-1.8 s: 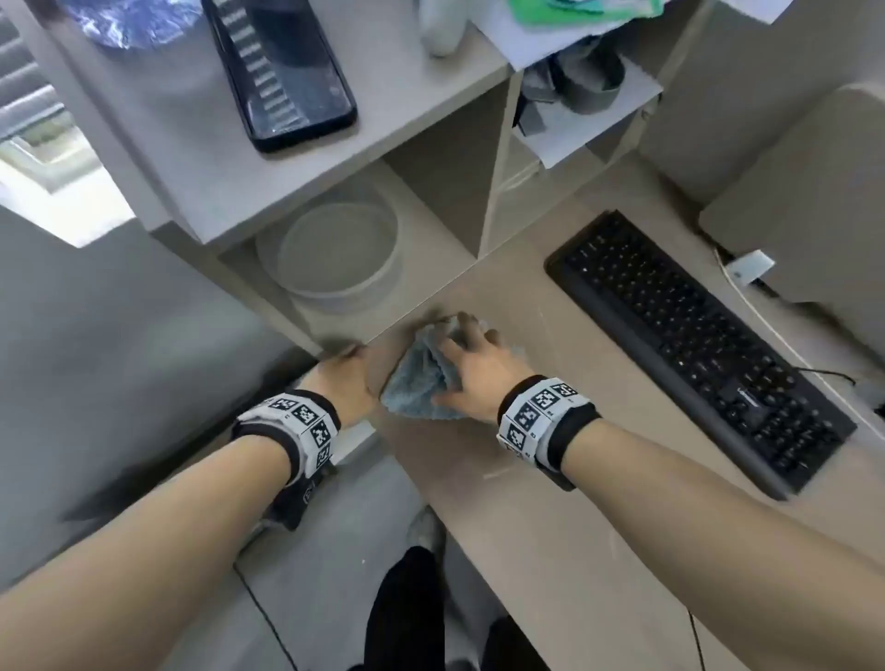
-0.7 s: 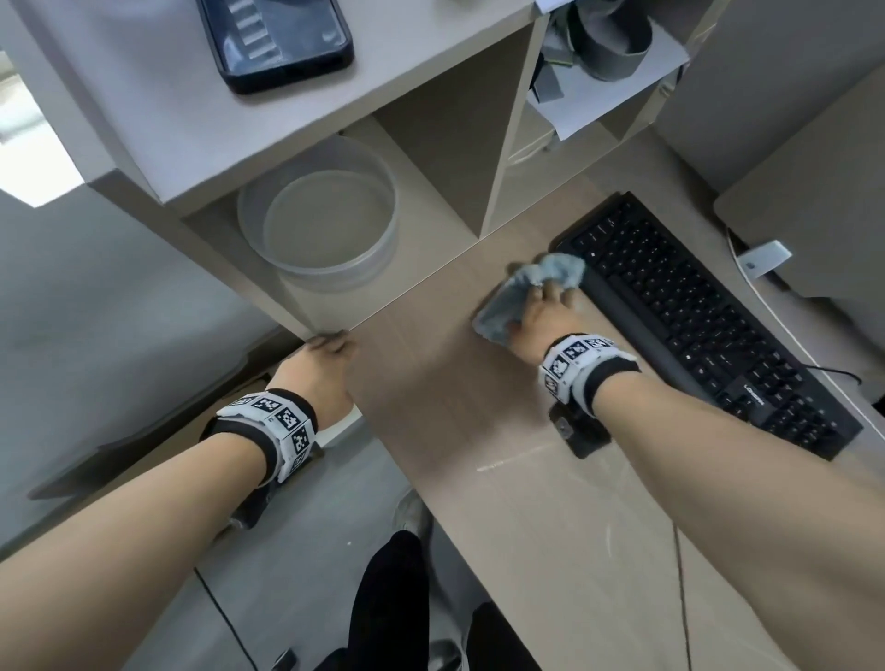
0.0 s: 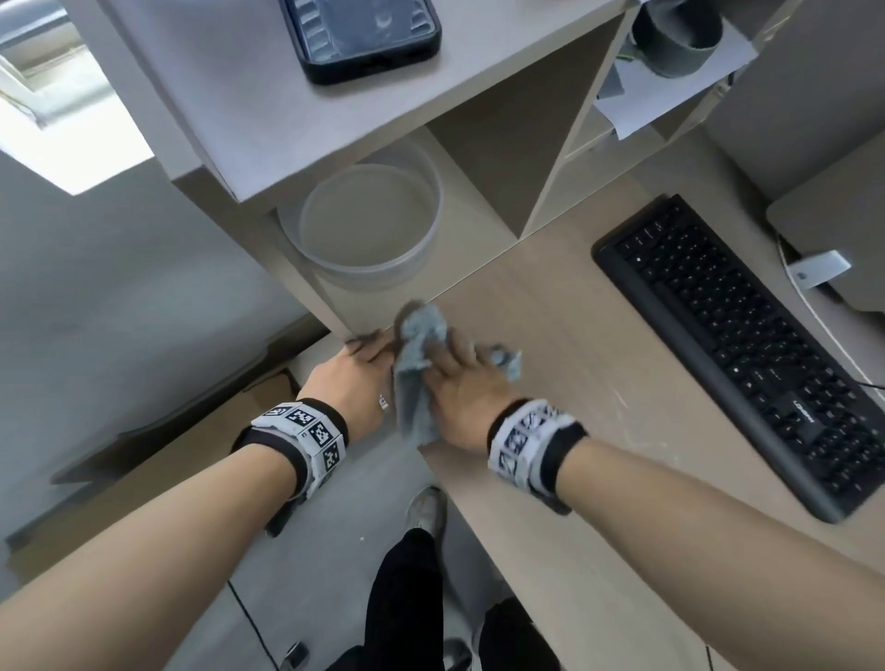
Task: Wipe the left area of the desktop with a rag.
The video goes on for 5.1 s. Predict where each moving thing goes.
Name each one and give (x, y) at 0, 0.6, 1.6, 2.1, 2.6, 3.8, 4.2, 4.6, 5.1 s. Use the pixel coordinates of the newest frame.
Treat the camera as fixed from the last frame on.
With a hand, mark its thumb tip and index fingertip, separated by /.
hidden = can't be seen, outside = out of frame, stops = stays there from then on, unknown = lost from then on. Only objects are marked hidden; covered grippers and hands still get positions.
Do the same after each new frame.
light blue rag: (431, 362) (528, 398) (597, 380) (508, 440) (541, 418) (520, 349) (650, 465) (631, 509) (645, 476)
left hand: (369, 394)/(397, 352) (396, 400)/(391, 347) (393, 391)/(389, 342) (387, 387)/(396, 350) (381, 394)/(395, 355) (385, 398)/(389, 360) (468, 420)/(477, 373) (514, 438)/(523, 389) (508, 433)/(524, 386)
right hand: (437, 406)/(426, 360) (519, 437)/(530, 398) (588, 424)/(593, 369) (515, 479)/(501, 420) (542, 453)/(535, 406) (515, 392)/(513, 349) (654, 512)/(642, 463) (631, 566)/(630, 511) (652, 520)/(640, 477)

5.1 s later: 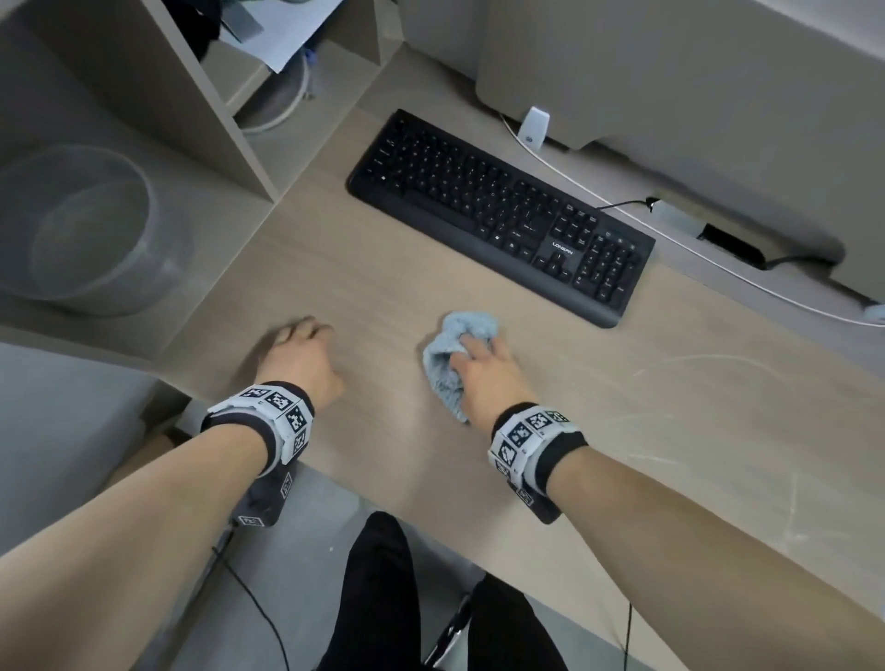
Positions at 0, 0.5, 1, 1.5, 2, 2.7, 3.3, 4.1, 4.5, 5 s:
light blue rag: (459, 358) (467, 294) (471, 323) (504, 408) (450, 460) (481, 452) (369, 459) (662, 426) (652, 409) (607, 384)
left hand: (322, 377)/(329, 331) (317, 374)/(328, 330) (311, 386)/(318, 326) (312, 485)/(298, 434) (317, 482)/(308, 432) (321, 476)/(306, 431) (308, 486)/(307, 430) (520, 407)/(530, 350) (528, 389)/(537, 343) (533, 385)/(542, 343)
right hand: (475, 391)/(459, 361) (473, 334)/(462, 290) (479, 364)/(467, 314) (522, 448)/(490, 402) (473, 496)/(432, 469) (505, 485)/(462, 456) (395, 507)/(359, 477) (663, 474)/(647, 416) (657, 452)/(635, 403) (609, 423)/(587, 383)

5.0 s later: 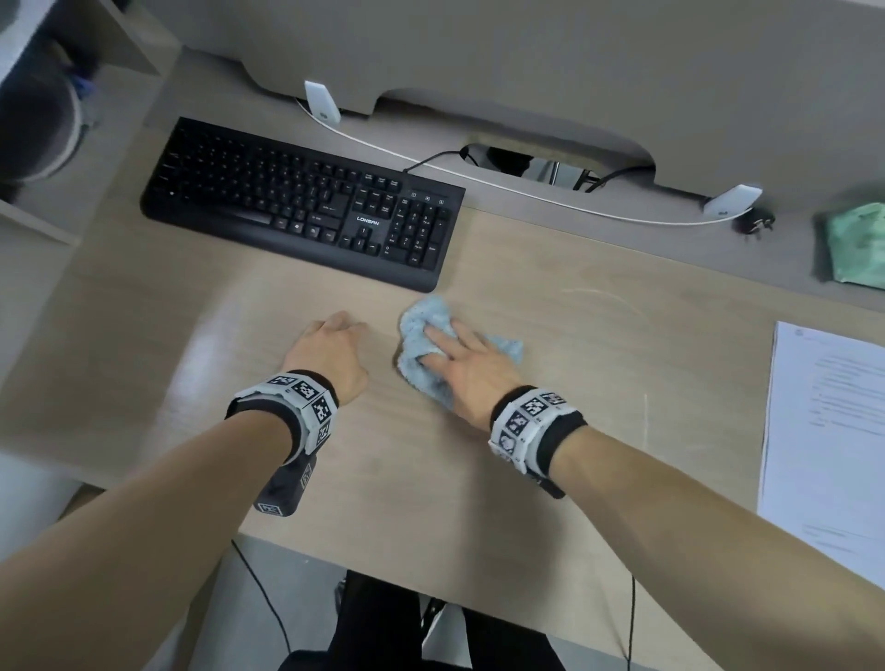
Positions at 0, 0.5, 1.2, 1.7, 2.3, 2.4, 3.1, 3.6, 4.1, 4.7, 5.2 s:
light blue rag: (438, 349) (563, 300) (522, 327) (566, 392) (638, 420) (598, 413) (574, 409) (480, 419) (449, 457) (346, 470) (394, 522)
left hand: (346, 369)/(364, 323) (359, 359)/(362, 339) (341, 357)/(364, 326) (333, 350)/(355, 323) (401, 372)/(442, 347) (401, 371)/(440, 348) (400, 369)/(445, 344) (386, 379)/(440, 348) (351, 384)/(399, 360) (346, 391)/(400, 361) (343, 406)/(394, 386)
right hand: (445, 388)/(420, 352) (549, 342)/(547, 290) (512, 373)/(508, 316) (542, 414)/(568, 369) (591, 424)/(626, 394) (555, 435)/(585, 396) (544, 442)/(562, 399) (450, 467)/(470, 408) (405, 488)/(434, 436) (314, 514)/(332, 462) (351, 551)/(373, 510)

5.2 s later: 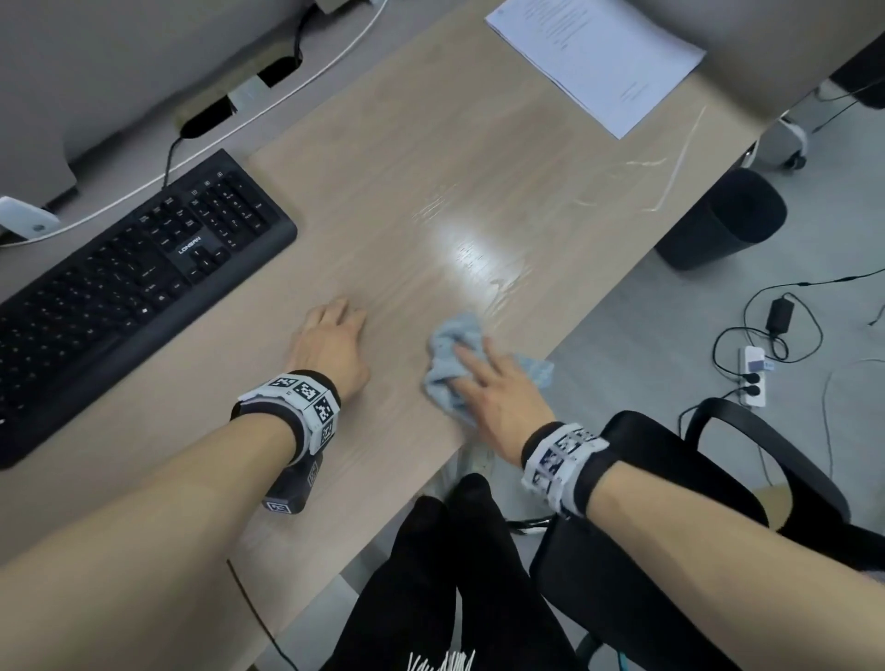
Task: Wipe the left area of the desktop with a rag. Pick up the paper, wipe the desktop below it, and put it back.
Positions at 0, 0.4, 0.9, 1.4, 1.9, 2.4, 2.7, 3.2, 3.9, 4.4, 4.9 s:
light blue rag: (467, 365) (439, 409) (490, 344) (577, 244) (580, 220) (592, 208) (628, 181) (648, 160) stops
white printed paper sheets: (597, 44) (597, 44) (597, 44) (597, 44) (597, 44) (597, 44) (597, 44) (597, 44) (582, 43) (515, 82) (370, 201)
left hand: (349, 358)/(359, 310) (348, 360)/(361, 310) (361, 343)/(361, 311) (429, 298)/(438, 257) (477, 235)/(485, 194) (480, 226)/(488, 198) (485, 221)/(488, 199) (537, 133)/(551, 126) (565, 73)/(563, 91) (500, 81)/(489, 91) (345, 209)/(338, 214)
right hand: (471, 413)/(450, 385) (478, 468)/(442, 443) (491, 397)/(475, 359) (565, 279)/(558, 255) (583, 265)/(562, 237) (595, 255)/(575, 226) (612, 226)/(602, 201) (704, 93)/(699, 92) (681, 59)/(683, 48) (630, 95)/(615, 69) (533, 152)/(525, 147)

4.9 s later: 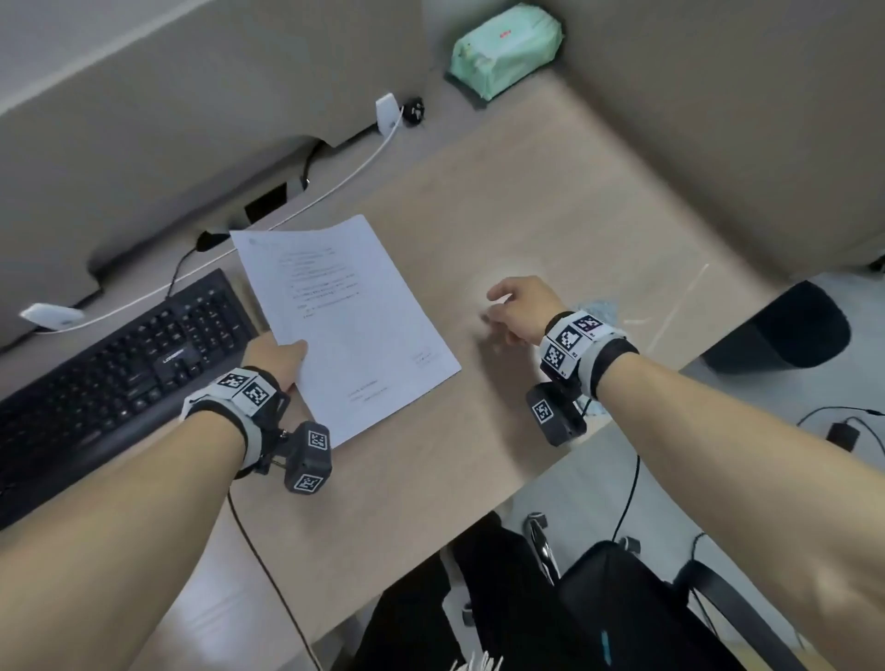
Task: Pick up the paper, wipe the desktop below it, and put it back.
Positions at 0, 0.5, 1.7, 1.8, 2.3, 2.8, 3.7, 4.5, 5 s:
light blue rag: (596, 321) (583, 351) (526, 203) (514, 242) (519, 257) (572, 266) (602, 132) (704, 241) (672, 215)
left hand: (303, 346)/(302, 343) (318, 335)/(277, 326) (444, 282)/(435, 260) (445, 280)/(436, 261) (444, 282)/(436, 256) (451, 275)/(433, 256) (491, 253)/(485, 211) (514, 253)/(498, 216) (527, 256)/(514, 226)
right hand: (492, 311)/(487, 302) (573, 337)/(582, 327) (523, 242)/(506, 209) (531, 295)/(500, 255) (521, 313)/(504, 257) (560, 308)/(560, 257) (594, 168)/(591, 138) (687, 278)/(694, 235) (656, 260)/(665, 214)

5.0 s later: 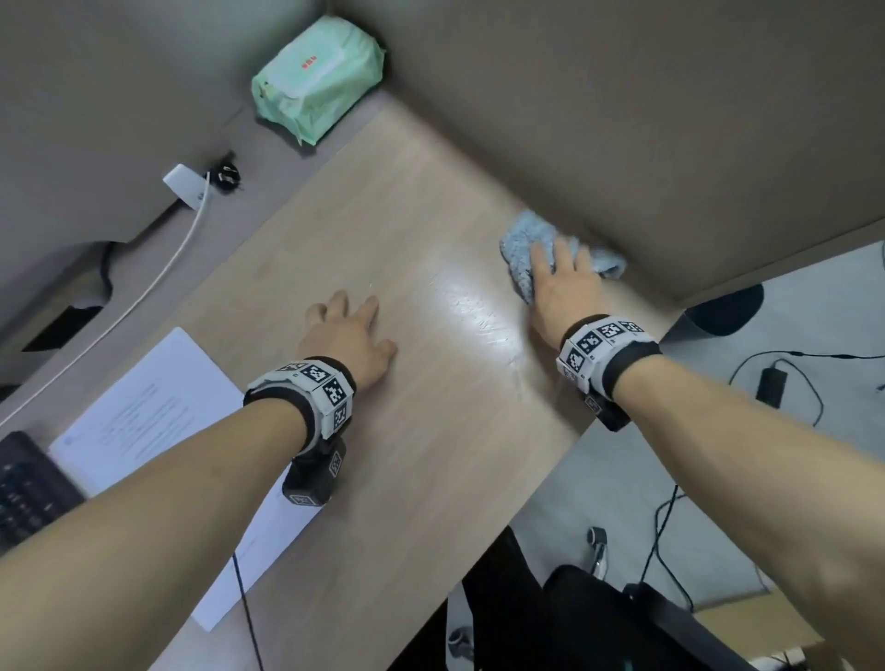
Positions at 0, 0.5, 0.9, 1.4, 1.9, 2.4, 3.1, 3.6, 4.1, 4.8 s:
light blue rag: (546, 253) (524, 213) (611, 281) (573, 242) (500, 424) (501, 396) (545, 358) (453, 338) (374, 472) (372, 408)
white printed paper sheets: (188, 458) (188, 458) (188, 458) (188, 458) (188, 458) (188, 458) (188, 458) (188, 458) (210, 460) (206, 460)
left hand: (391, 338)/(372, 298) (390, 339)/(371, 297) (391, 341)/(373, 299) (393, 346)/(373, 302) (396, 351)/(371, 310) (399, 351)/(371, 310) (399, 352)/(371, 311) (361, 342)/(339, 306) (117, 480)/(115, 509) (129, 520)/(136, 540)
right hand: (541, 302)/(541, 248) (526, 257)/(521, 210) (597, 320)/(608, 277) (568, 279)/(565, 241) (514, 473)/(496, 418) (512, 447)/(491, 389) (558, 410)/(536, 352) (459, 357)/(459, 327) (292, 403)/(315, 376) (263, 466)/(268, 467)

